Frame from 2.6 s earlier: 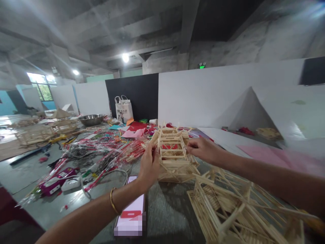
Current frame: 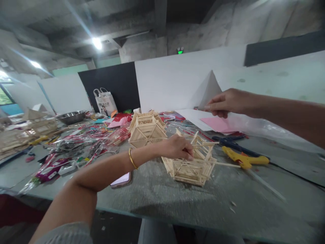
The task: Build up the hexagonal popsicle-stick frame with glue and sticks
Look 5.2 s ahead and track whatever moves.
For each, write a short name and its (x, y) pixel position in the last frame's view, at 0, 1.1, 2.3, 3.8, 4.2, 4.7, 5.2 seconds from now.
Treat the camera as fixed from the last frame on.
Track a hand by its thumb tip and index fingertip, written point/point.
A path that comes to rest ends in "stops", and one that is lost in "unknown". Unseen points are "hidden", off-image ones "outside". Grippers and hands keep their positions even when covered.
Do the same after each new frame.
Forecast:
thin wooden stick: (216, 163) (216, 161) (216, 163) (205, 163) stops

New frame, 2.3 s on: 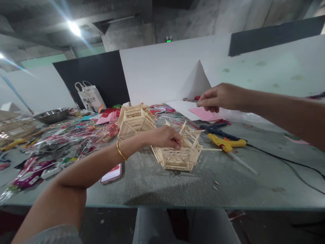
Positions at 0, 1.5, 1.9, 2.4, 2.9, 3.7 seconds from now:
thin wooden stick: (202, 149) (192, 150) (192, 151) (191, 152) (191, 151) (182, 145)
left hand: (179, 149)/(178, 150) (179, 148)/(181, 150) (181, 150)/(181, 151) (179, 151)/(180, 153) (179, 149)/(181, 150) (163, 140)/(165, 140)
right hand: (196, 106)/(203, 109) (202, 148)/(201, 152) (202, 150)/(203, 154) (202, 155)/(205, 158) (201, 151)/(204, 156) unknown

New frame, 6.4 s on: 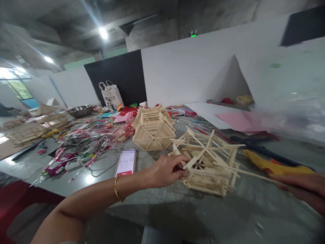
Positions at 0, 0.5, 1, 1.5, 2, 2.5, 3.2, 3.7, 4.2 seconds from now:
thin wooden stick: hidden (233, 162) (209, 128) (191, 122) (183, 105) (167, 113) (160, 105) stops
left hand: (185, 176)/(190, 166) (163, 142)/(165, 134) (142, 113)/(140, 120) (141, 116)/(140, 122) (138, 118)/(139, 122) (142, 124)/(144, 126) (149, 141)/(148, 132) (145, 142)/(145, 135) (142, 143)/(142, 134)

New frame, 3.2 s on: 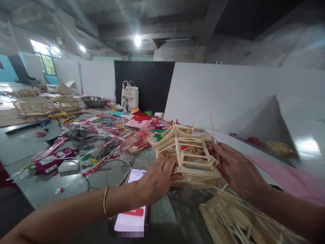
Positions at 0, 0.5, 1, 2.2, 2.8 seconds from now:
left hand: (180, 175)/(179, 161) (180, 180)/(179, 166) (178, 181)/(177, 165) (160, 177)/(159, 165) (163, 174)/(165, 162)
right hand: (212, 147)/(212, 153) (218, 149)/(211, 158) (214, 147)/(209, 157) (208, 150)/(202, 159) (206, 148)/(200, 155)

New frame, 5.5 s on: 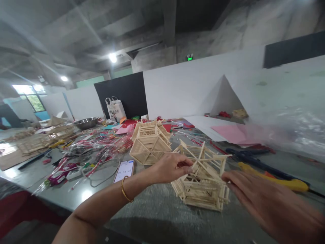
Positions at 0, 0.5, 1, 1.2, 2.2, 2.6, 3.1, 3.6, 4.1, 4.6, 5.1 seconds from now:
left hand: (192, 170)/(194, 167) (192, 168)/(193, 166) (183, 162)/(184, 161) (184, 163)/(185, 162) (183, 165)/(188, 166) (192, 171)/(196, 170) (199, 173)/(194, 176) (189, 164)/(197, 168) (190, 168)/(197, 171) (188, 165)/(195, 170) (189, 166)/(195, 168)
right hand: (241, 185)/(228, 190) (257, 204)/(232, 189) (251, 202)/(230, 196) (249, 202)/(228, 195) (240, 194)/(220, 187) (237, 192)/(217, 185) (236, 188)/(216, 185) (229, 183)/(216, 179) (226, 177)/(217, 175) (227, 176)/(229, 185) (228, 175)/(228, 183)

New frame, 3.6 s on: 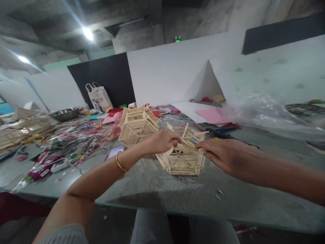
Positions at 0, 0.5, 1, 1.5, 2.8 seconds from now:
right hand: (206, 152)/(197, 151) (204, 147)/(198, 148) (205, 146)/(207, 153) (206, 146)/(206, 152) (206, 146)/(203, 151)

